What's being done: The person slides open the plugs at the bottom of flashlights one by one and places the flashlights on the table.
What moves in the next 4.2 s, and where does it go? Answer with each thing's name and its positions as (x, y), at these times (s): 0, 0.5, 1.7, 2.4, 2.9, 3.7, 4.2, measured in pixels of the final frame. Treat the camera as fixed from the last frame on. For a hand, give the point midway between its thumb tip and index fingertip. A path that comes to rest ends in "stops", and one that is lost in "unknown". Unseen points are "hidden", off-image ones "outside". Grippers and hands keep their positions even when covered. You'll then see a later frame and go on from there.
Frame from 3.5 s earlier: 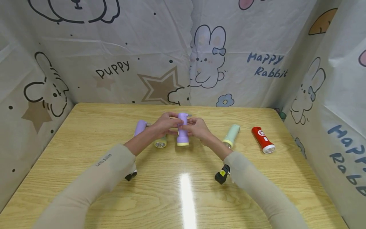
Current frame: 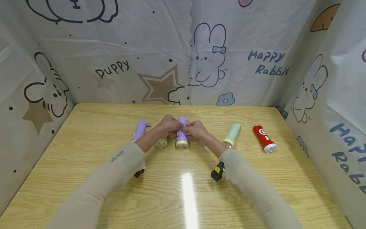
right hand: (179, 128) (179, 128) (180, 130) (180, 130) (179, 130) (180, 129) (188, 123)

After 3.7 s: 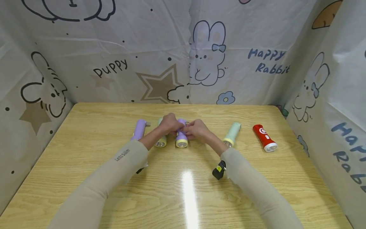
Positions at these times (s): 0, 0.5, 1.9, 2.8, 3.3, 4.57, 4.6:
right hand: (180, 129) (187, 122) (214, 115) (224, 117) (227, 120) (234, 126) (234, 126)

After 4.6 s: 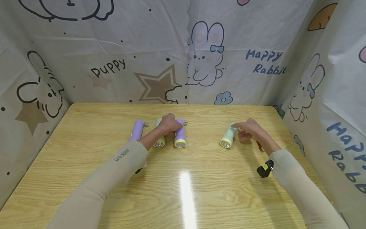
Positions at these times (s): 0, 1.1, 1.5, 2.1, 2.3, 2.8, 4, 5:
mint green flashlight with yellow rim: (229, 135) (230, 136) (231, 137) (230, 136) (230, 137) (230, 133) (227, 131) (219, 128)
left hand: (174, 125) (174, 126) (174, 125) (174, 125) (174, 125) (174, 125) (176, 115) (185, 113)
right hand: (232, 126) (227, 130) (226, 130) (224, 131) (225, 131) (226, 127) (222, 125) (214, 123)

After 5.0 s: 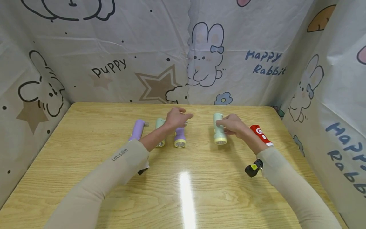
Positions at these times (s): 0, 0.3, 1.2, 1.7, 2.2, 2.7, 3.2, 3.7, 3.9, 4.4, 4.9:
mint green flashlight with yellow rim: (219, 128) (217, 128) (211, 128) (208, 128) (205, 127) (204, 128) (203, 126) stops
left hand: (185, 113) (187, 113) (192, 115) (196, 118) (197, 118) (197, 117) (196, 116) stops
right hand: (214, 123) (212, 122) (206, 122) (202, 122) (199, 122) (198, 122) (198, 119) stops

